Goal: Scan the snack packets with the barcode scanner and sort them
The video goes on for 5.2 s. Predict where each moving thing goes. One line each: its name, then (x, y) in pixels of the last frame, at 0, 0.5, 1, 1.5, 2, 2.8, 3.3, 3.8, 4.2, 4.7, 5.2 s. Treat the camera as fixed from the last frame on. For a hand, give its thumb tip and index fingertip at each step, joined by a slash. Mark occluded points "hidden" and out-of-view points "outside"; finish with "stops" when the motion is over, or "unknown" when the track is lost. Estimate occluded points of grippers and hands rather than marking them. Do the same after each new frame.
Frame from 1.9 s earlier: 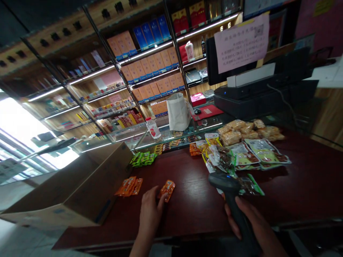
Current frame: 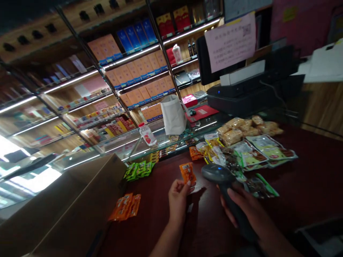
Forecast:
black handheld barcode scanner: (223, 181) (224, 184) (233, 185) (265, 183) (265, 190) (239, 203) (236, 190) (223, 174) (216, 181) (216, 179) (222, 179)
small orange snack packet: (188, 174) (189, 174) (190, 173) (202, 168) stops
small orange snack packet: hidden hidden hidden hidden hidden hidden hidden (182, 185) (192, 180) (191, 178) (196, 174)
left hand: (191, 181)/(186, 186) (192, 181)/(188, 186) (194, 181)/(189, 184) (200, 170)/(197, 171) (176, 194)/(173, 196) (129, 208)/(126, 207) (130, 205)/(127, 204) (187, 187)/(183, 188) (197, 186)/(195, 192) (197, 187)/(195, 194) (201, 181)/(196, 190)
right hand: (225, 187)/(224, 201) (228, 191)/(225, 201) (240, 193)/(235, 203) (274, 190)/(259, 198) (273, 203)/(260, 205) (246, 216)/(238, 213) (242, 201)/(239, 209) (229, 183)/(228, 194) (218, 187)/(222, 204) (220, 186)/(223, 203) (228, 186)/(230, 202)

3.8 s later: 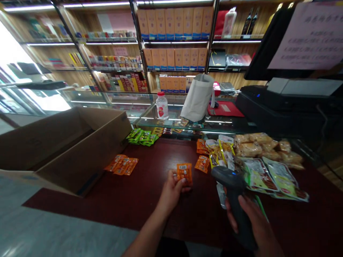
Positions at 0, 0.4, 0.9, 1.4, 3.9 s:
black handheld barcode scanner: (232, 185) (221, 186) (221, 185) (228, 188) (237, 196)
small orange snack packet: (184, 173) (193, 175) (193, 173) (199, 171) (207, 162)
left hand: (187, 176)/(181, 174) (195, 179)/(190, 182) (194, 180)/(189, 184) (201, 176)/(192, 181) (156, 183)/(160, 178)
right hand: (237, 197)/(227, 203) (224, 195)/(218, 208) (225, 194)/(218, 207) (235, 199)/(226, 210) (249, 213)/(233, 213)

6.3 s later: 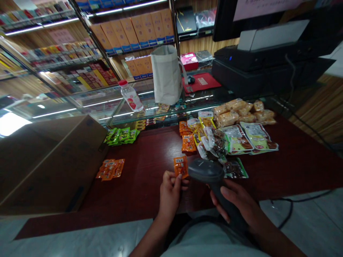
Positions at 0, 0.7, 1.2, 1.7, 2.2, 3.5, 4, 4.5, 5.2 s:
black handheld barcode scanner: (211, 177) (230, 170) (223, 169) (225, 172) (225, 169) (225, 172) (224, 171) (215, 176) (216, 175)
small orange snack packet: (181, 167) (189, 142) (189, 142) (189, 142) (189, 142) hidden hidden hidden hidden
small orange snack packet: hidden hidden hidden (126, 165) (193, 162) (189, 171) (185, 168) stops
left hand: (182, 173)/(177, 177) (186, 141)/(178, 137) (115, 171)/(109, 175) (129, 167)/(125, 167) (173, 165)/(170, 155) (188, 174)/(185, 171) (189, 174)/(185, 168) (190, 175)/(188, 169) (191, 174)/(188, 170)
right hand: (219, 186)/(214, 196) (237, 181)/(224, 181) (230, 179)/(220, 183) (230, 180)/(219, 182) (231, 177)/(219, 179) (233, 179)/(220, 182) (230, 179)/(218, 181) (222, 185)/(217, 197) (224, 185)/(218, 193)

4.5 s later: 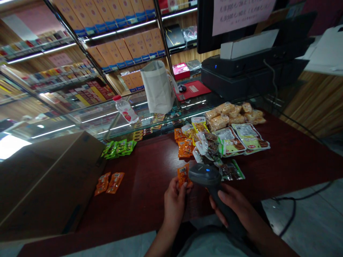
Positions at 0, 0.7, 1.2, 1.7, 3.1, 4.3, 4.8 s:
black handheld barcode scanner: (210, 181) (211, 180) (227, 177) (229, 178) (223, 179) (209, 180) (203, 179)
small orange snack packet: (184, 176) (184, 175) (186, 159) (184, 142) hidden hidden hidden
small orange snack packet: (115, 183) (115, 183) (115, 183) (115, 183) hidden (169, 177) (172, 177)
left hand: (187, 182)/(185, 177) (188, 182)/(185, 178) (187, 160)/(181, 160) (185, 141)/(181, 140) unknown
right hand: (216, 190)/(213, 203) (218, 189)/(214, 199) (234, 185)/(222, 186) (237, 187)/(225, 189) (229, 188)/(218, 189) (215, 189)/(207, 193) (208, 187)/(201, 193)

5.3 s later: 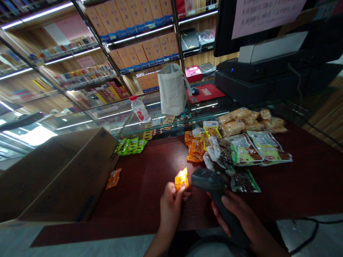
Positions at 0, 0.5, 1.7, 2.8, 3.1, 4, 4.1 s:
black handheld barcode scanner: (213, 186) (217, 189) (232, 195) (223, 189) (219, 189) (212, 186) (214, 185)
small orange snack packet: (182, 179) (182, 181) (196, 149) hidden hidden hidden hidden
small orange snack packet: (114, 178) (114, 178) (114, 178) (154, 181) (163, 178) (179, 176) (181, 177)
left hand: (184, 186)/(180, 191) (185, 187)/(182, 189) (168, 162)/(165, 156) (154, 185)/(149, 184) (163, 182)/(159, 182) (178, 183)/(175, 186) (179, 183)/(176, 186)
right hand: (219, 195)/(215, 208) (224, 201)/(219, 212) (240, 211)/(227, 215) (230, 201)/(219, 202) (225, 200)/(213, 200) (219, 197)/(210, 201) (220, 198)/(211, 202)

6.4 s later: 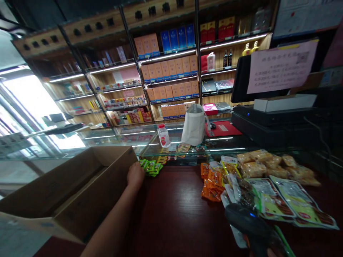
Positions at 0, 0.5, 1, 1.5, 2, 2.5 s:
black handheld barcode scanner: hidden hidden (250, 233) (250, 238) (245, 227) (237, 226)
small green snack packet: (144, 165) (157, 170) (175, 202) (186, 201) (200, 191) (202, 193)
left hand: (142, 168)/(143, 166) (152, 178)/(154, 177) (170, 205)/(170, 199) (183, 204)/(176, 203) (197, 191)/(193, 192) (199, 193)/(195, 193)

